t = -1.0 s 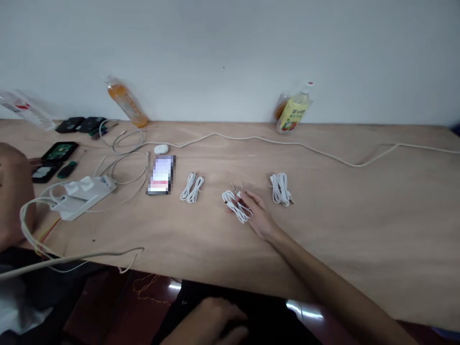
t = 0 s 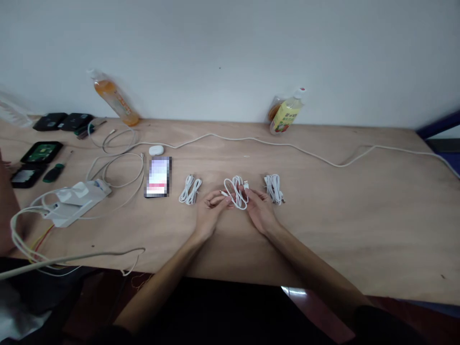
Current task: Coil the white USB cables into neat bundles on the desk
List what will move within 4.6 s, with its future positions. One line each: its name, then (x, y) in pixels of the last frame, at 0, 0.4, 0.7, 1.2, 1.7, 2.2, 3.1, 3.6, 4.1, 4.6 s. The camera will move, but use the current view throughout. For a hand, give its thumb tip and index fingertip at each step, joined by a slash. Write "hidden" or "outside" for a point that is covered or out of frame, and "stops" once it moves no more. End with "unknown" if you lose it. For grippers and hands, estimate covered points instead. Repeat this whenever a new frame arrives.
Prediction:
white USB cable: (236, 193) (234, 194) (235, 204) stops
left hand: (233, 196)/(228, 193) (226, 193)/(221, 197) (233, 200)/(231, 206) (245, 196)/(240, 206) (238, 193)/(241, 199) (240, 195)/(235, 204) (241, 197)/(235, 207) (245, 195)/(237, 208) stops
right hand: (242, 190)/(241, 189) (238, 193)/(238, 193) (237, 199)/(239, 205) (241, 195)/(243, 205) (242, 194)/(243, 201) (240, 195)/(239, 204) (241, 199)/(243, 208) stops

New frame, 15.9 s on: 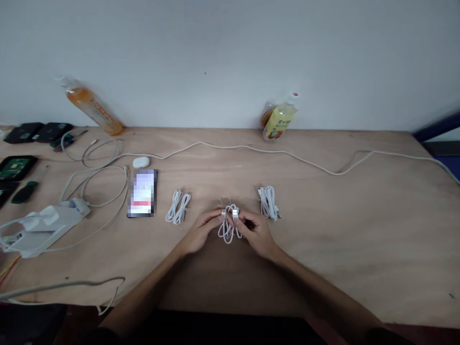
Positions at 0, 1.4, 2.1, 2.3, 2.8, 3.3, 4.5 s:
left hand: (228, 216)/(235, 224) (228, 217)/(235, 231) (229, 217)/(228, 231) (230, 217)/(226, 230) (235, 223)/(211, 221) (230, 216)/(210, 219) (224, 214)/(209, 218)
right hand: (231, 219)/(237, 233) (231, 218)/(235, 233) (233, 217)/(236, 233) (235, 218)/(240, 231) (236, 215)/(238, 225) (241, 209)/(238, 220) (232, 215)/(234, 203)

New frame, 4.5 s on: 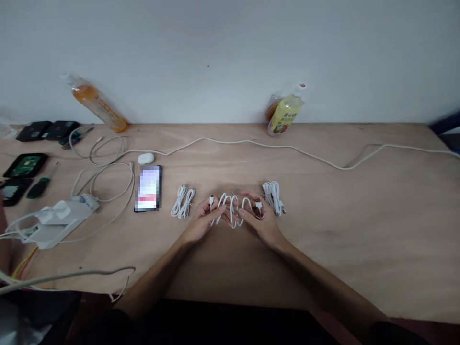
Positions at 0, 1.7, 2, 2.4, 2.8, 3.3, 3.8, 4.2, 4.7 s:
left hand: (228, 208)/(213, 212) (223, 200)/(234, 200) (221, 199)/(232, 200) (215, 193)/(228, 191) (226, 203)/(228, 193) (220, 195)/(233, 190) (220, 194)/(236, 190) (217, 191)/(233, 187) (218, 192)/(233, 186)
right hand: (236, 209)/(238, 198) (248, 199)/(242, 204) (254, 196)/(244, 204) (255, 192)/(237, 198) (251, 190)/(232, 197) (241, 201)/(234, 195) (243, 198)/(237, 195) (248, 191)/(238, 193) (247, 197)/(239, 201)

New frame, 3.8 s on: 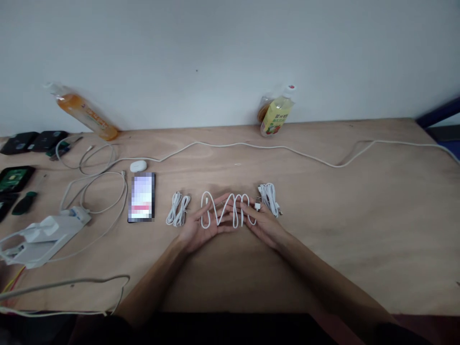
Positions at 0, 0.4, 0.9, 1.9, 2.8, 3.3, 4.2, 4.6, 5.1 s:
left hand: (216, 199)/(232, 195) (212, 197)/(229, 191) (213, 198)/(229, 190) (212, 201)/(226, 192) (207, 207)/(224, 188) (205, 219)/(225, 189) (204, 215)/(222, 186) stops
right hand: (239, 203)/(234, 200) (244, 196)/(234, 198) (243, 202)/(235, 206) (247, 193)/(235, 194) stops

